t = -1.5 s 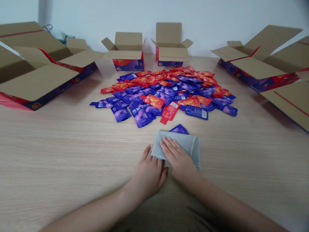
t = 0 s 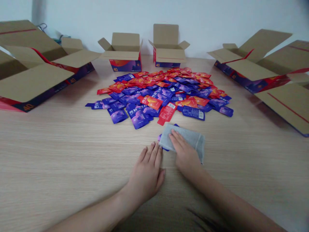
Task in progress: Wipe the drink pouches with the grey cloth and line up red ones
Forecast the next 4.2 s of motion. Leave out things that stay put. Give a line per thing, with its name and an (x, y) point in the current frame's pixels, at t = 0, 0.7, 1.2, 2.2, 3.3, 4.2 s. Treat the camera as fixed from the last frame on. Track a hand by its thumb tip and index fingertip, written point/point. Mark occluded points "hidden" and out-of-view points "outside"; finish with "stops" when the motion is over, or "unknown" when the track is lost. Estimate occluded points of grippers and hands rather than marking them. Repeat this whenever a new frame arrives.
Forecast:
grey cloth: (182, 142) (176, 142) (179, 139) (174, 141) (179, 144) (179, 142)
purple drink pouch: (170, 138) (174, 130) (171, 137) (171, 135) (163, 141) (173, 129)
left hand: (164, 169)/(162, 150) (165, 170)/(163, 150) (165, 169)/(164, 148) (165, 170)/(165, 149) (162, 163)/(169, 148) (162, 164)/(164, 150)
right hand: (181, 150)/(169, 135) (179, 153)/(173, 134) (186, 142)/(178, 141) (179, 147)/(171, 140) (188, 136)/(176, 128) (180, 153)/(169, 137)

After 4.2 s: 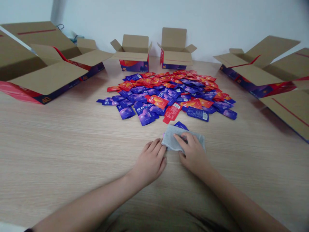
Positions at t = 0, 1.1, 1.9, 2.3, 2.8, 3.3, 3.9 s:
grey cloth: (182, 140) (180, 142) (197, 141) (201, 140) (193, 144) (187, 143) (180, 144)
purple drink pouch: (178, 128) (171, 145) (177, 144) (177, 145) (175, 145) (172, 148) (179, 135)
left hand: (165, 159)/(168, 147) (165, 162)/(166, 149) (168, 167)/(168, 149) (169, 169)/(169, 150) (174, 177)/(168, 150) (173, 181)/(169, 154) (175, 180)/(170, 155)
right hand: (182, 150)/(173, 135) (183, 149)/(172, 134) (191, 147)/(184, 136) (194, 146)/(186, 134) (188, 151)/(179, 135) (182, 152)/(172, 138) (181, 156)/(167, 139)

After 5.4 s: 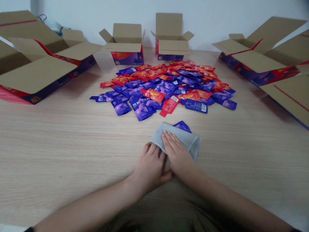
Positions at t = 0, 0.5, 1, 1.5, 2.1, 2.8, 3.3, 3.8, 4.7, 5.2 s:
grey cloth: (176, 141) (184, 135) (196, 133) (185, 136) (182, 134) (186, 133) (180, 137) (175, 139) (200, 128) (196, 130)
purple drink pouch: (179, 128) (171, 137) (175, 133) (171, 137) (171, 137) (172, 137) (179, 126) (179, 127) (176, 134) (175, 138)
left hand: (173, 171)/(168, 149) (174, 171)/(169, 146) (175, 171)/(170, 144) (174, 171)/(169, 146) (174, 171)/(169, 147) (174, 171)/(169, 146) (173, 171)/(169, 147) (173, 171)/(168, 148) (169, 149)/(167, 140) (168, 143)/(166, 137)
right hand: (176, 147)/(165, 134) (183, 146)/(171, 131) (188, 142)/(180, 123) (181, 147)/(172, 131) (181, 146)/(169, 130) (183, 145)/(171, 129) (179, 148)/(167, 133) (176, 150)/(164, 135) (200, 135)/(190, 121) (197, 135)/(187, 123)

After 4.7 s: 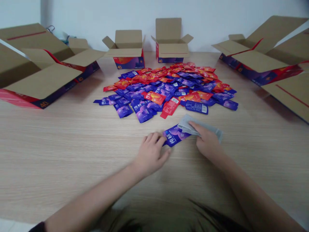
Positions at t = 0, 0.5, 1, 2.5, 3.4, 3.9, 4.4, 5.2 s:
grey cloth: (200, 129) (196, 131) (199, 131) (190, 137) (178, 138) (195, 136) (192, 139) (190, 137)
purple drink pouch: (176, 135) (175, 140) (176, 143) (170, 140) (166, 137) (171, 139) stops
left hand: (169, 150)/(167, 142) (168, 144)/(167, 138) (167, 163)/(167, 148) (173, 173)/(165, 149) (171, 174)/(167, 149) (170, 172)/(165, 148) (170, 172)/(166, 147) (167, 171)/(166, 147)
right hand: (200, 136)/(190, 123) (197, 136)/(187, 124) (198, 136)/(187, 125) (186, 147)/(176, 130) (179, 147)/(167, 131) (194, 146)/(181, 130) (190, 149)/(179, 131) (185, 149)/(176, 131)

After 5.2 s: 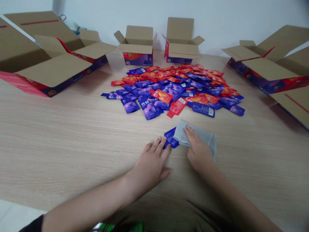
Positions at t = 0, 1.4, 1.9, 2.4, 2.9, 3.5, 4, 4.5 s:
grey cloth: (195, 138) (203, 113) (202, 114) (202, 113) (206, 117) (211, 137) (190, 133) (192, 137)
purple drink pouch: (174, 137) (183, 106) (186, 112) stops
red drink pouch: hidden hidden hidden hidden hidden (188, 156) (177, 144) (172, 148)
left hand: (170, 170)/(170, 146) (192, 116)/(182, 112) (167, 68)/(165, 65) (167, 82)/(165, 79) (161, 97)/(158, 98) (190, 161)/(194, 151) (178, 157)/(168, 142) (166, 173)/(171, 153)
right hand: (189, 149)/(181, 131) (202, 118)/(191, 105) (200, 120)/(192, 106) (201, 121)/(192, 106) (207, 123)/(196, 109) (209, 147)/(194, 133) (194, 146)/(180, 130) (189, 145)/(176, 133)

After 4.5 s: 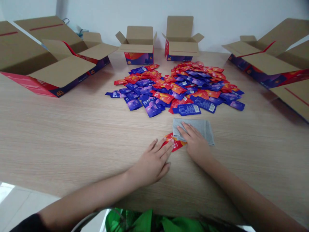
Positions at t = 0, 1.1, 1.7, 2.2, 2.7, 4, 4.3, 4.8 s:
grey cloth: (194, 131) (214, 132) stops
red drink pouch: (174, 142) (174, 137) (187, 155) (187, 155) (183, 145) (179, 132) (178, 135) (180, 140)
left hand: (169, 164)/(174, 146) (168, 143)/(166, 138) (179, 138)/(180, 144) (183, 136)/(178, 140) (185, 137)/(180, 140) (183, 142)/(179, 141) (183, 143)/(178, 144) (184, 143)/(179, 149)
right hand: (191, 139)/(178, 128) (177, 138)/(172, 127) (181, 142)/(181, 144) (181, 138)/(180, 143) (181, 138)/(180, 142) (181, 140)/(178, 143) (179, 146)/(178, 151) (177, 152)/(184, 162)

